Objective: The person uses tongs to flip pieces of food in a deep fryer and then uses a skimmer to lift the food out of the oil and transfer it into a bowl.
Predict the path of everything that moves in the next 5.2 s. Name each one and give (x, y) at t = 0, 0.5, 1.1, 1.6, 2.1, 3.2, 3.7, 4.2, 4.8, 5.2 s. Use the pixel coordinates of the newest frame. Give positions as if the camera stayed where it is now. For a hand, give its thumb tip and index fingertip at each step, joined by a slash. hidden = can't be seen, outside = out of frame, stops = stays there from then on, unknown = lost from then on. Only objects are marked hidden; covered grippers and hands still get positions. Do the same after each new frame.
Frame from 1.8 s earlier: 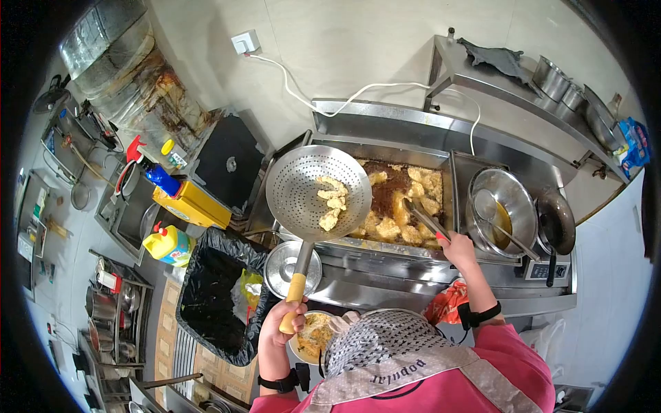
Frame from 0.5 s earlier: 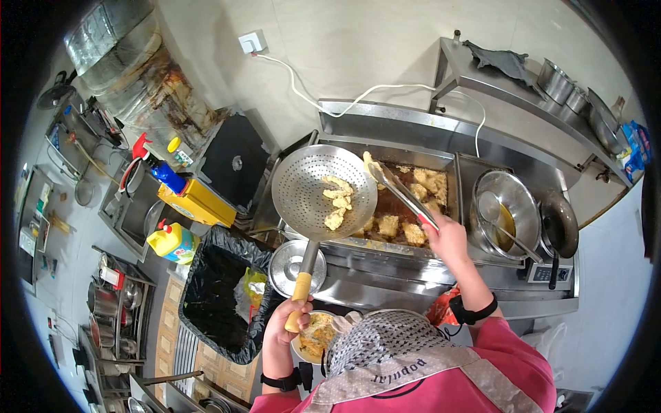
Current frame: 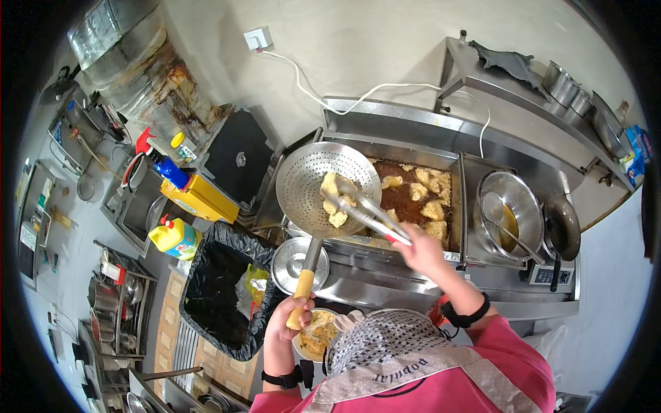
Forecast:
metal tongs with red grips: (372, 215) (453, 229) (451, 221) (394, 205) (423, 227) (415, 193) (432, 202) (413, 196) (437, 188) (421, 191)
battered fried piece: (433, 211) (433, 211) (430, 209) (342, 188) (331, 192) hidden hidden hidden hidden hidden
battered fried piece: (388, 217) (388, 217) (388, 217) (388, 217) (388, 217) (375, 167) hidden hidden hidden hidden
battered fried piece: (418, 191) (418, 191) (418, 191) (418, 191) (418, 191) hidden (415, 187) (382, 169) hidden hidden
battered fried piece: hidden hidden hidden hidden hidden hidden (432, 177) (432, 177) (429, 175) (392, 167)
right hand: (396, 243)/(403, 225) (469, 250)/(478, 240) (463, 243)/(471, 240) (416, 227)/(415, 222) (444, 242)/(448, 227) (435, 214)/(440, 202) (440, 221)/(451, 219) (432, 220)/(439, 209) (450, 207)/(452, 205) (441, 218)/(447, 210)

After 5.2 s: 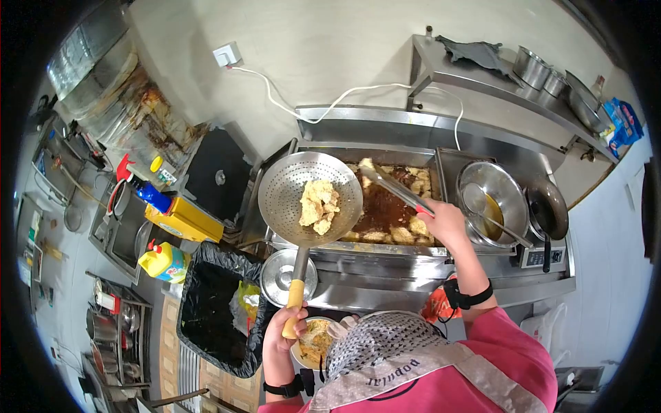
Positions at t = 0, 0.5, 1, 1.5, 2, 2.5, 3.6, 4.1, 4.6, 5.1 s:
metal tongs with red grips: (399, 191) (424, 202) (415, 198) (431, 213) (432, 227) (424, 204) (429, 225) (435, 235) (432, 218) (371, 206)
battered fried piece: (367, 170) (345, 211) (344, 211) (344, 213) (344, 213) (344, 212) hidden hidden hidden hidden
battered fried piece: hidden (418, 188) (401, 180) (348, 197) (346, 195) (345, 195) hidden hidden hidden hidden
large battered fried piece: (418, 226) (418, 226) (418, 226) (418, 226) (419, 219) (391, 183) (344, 182) (345, 182) (344, 183) hidden
battered fried piece: hidden hidden hidden (404, 236) (404, 236) (404, 236) (404, 236) (413, 227) (407, 211) (322, 200)
right hand: (421, 216)/(426, 207) (435, 216)/(441, 214) (430, 221)/(439, 219) (446, 232)/(457, 225) (457, 242)/(458, 238) (446, 231)/(453, 221) (451, 236)/(457, 228) (456, 245)/(462, 242) (456, 235)/(463, 229) (401, 226)/(401, 212)

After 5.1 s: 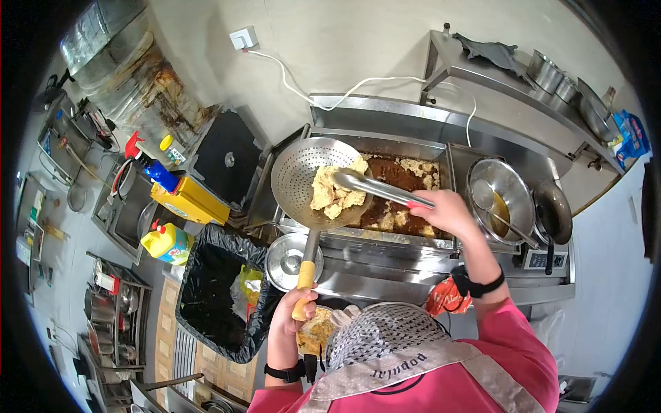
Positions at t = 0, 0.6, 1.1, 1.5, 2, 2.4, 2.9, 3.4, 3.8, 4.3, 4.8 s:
perforated steel skimmer with wooden handle: (319, 196) (320, 196) (320, 195) (321, 195) (328, 197) (326, 174) (318, 187) (325, 195) (347, 196) (383, 198) (372, 200)
metal tongs with red grips: (385, 191) (425, 225) (411, 223) (421, 194) (430, 196) (386, 207) (391, 215) (434, 204) (407, 185) (331, 200) (321, 189)
battered fried piece: (388, 221) (388, 221) (380, 214) (393, 185) (363, 156) hidden hidden hidden hidden hidden hidden
battered fried piece: hidden hidden hidden hidden hidden (352, 218) (362, 208) (406, 186) (368, 168) hidden hidden
left hand: (306, 291)/(314, 286) (304, 293)/(313, 286) (305, 291)/(313, 286) (309, 293)/(315, 286) (299, 297)/(312, 290) (290, 285)/(305, 277) (289, 293)/(301, 285) (302, 294)/(308, 286) (327, 289)/(331, 285) (370, 284)/(370, 281) (369, 287)/(370, 281)
right hand: (414, 212)/(414, 199) (442, 239)/(455, 235) (433, 239)/(439, 230) (446, 218)/(451, 207) (450, 217)/(459, 207) (403, 221)/(412, 213) (410, 231)/(417, 217) (458, 233)/(464, 209) (435, 211)/(442, 187) (358, 197)/(360, 190) (346, 177)/(347, 177)

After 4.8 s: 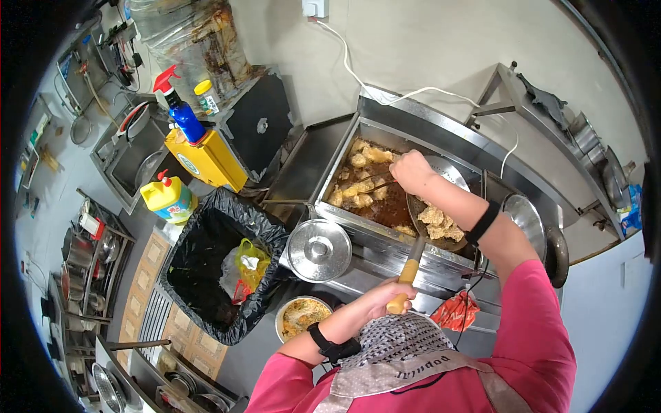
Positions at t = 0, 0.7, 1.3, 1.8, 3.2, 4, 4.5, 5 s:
metal tongs with red grips: (376, 182) (472, 188) (390, 205) (450, 189) (448, 187) (443, 195) (384, 199) (383, 204)
long battered fried piece: (357, 189) (421, 168) hidden hidden hidden hidden hidden hidden
battered fried piece: (380, 190) (380, 190) (380, 190) (405, 173) hidden hidden hidden hidden
battered fried piece: hidden (376, 202) (376, 202) (376, 202) (433, 179) hidden hidden hidden
small battered fried piece: hidden hidden hidden hidden (359, 209) (411, 173) (426, 179) hidden
battered fried piece: (336, 197) (336, 197) (336, 197) (336, 197) (336, 197) (336, 197) (336, 197) (349, 198)
right hand: (405, 177)/(405, 176) (506, 211)/(506, 190) (413, 211)/(414, 208) (483, 213)/(485, 196) (477, 207)/(481, 191) (473, 216)/(476, 204) (398, 204)/(414, 206) (403, 217)/(415, 213)

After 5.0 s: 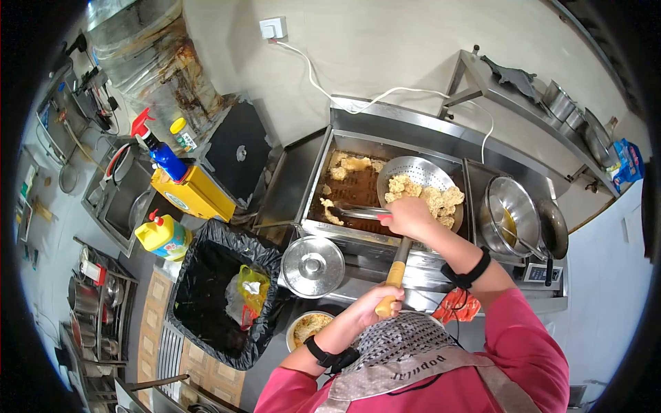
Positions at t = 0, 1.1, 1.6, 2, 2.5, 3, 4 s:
perforated steel skimmer with wooden handle: (418, 204) (401, 203) (406, 203) (405, 203) (396, 204) (401, 202) (382, 192)
metal tongs with red grips: (364, 213) (357, 159) (375, 150) (444, 177) (348, 168) (362, 161) (474, 233)
large battered fried piece: (355, 163) (355, 163) (354, 151) (401, 183) hidden hidden hidden
small battered fried piece: (339, 173) (339, 173) (339, 173) (339, 173) (339, 173) (339, 160) hidden
left hand: (401, 293)/(403, 288) (402, 291)/(402, 287) (400, 289)/(401, 284) (399, 288)/(400, 285) (401, 289)/(401, 286) (404, 289)/(403, 284) (355, 292)/(355, 282)
right hand: (385, 222)/(396, 216) (373, 166)/(374, 165) (399, 159)/(406, 153) (470, 184)/(475, 190) (367, 167)/(378, 160) (387, 165)/(395, 157) (490, 239)/(494, 232)

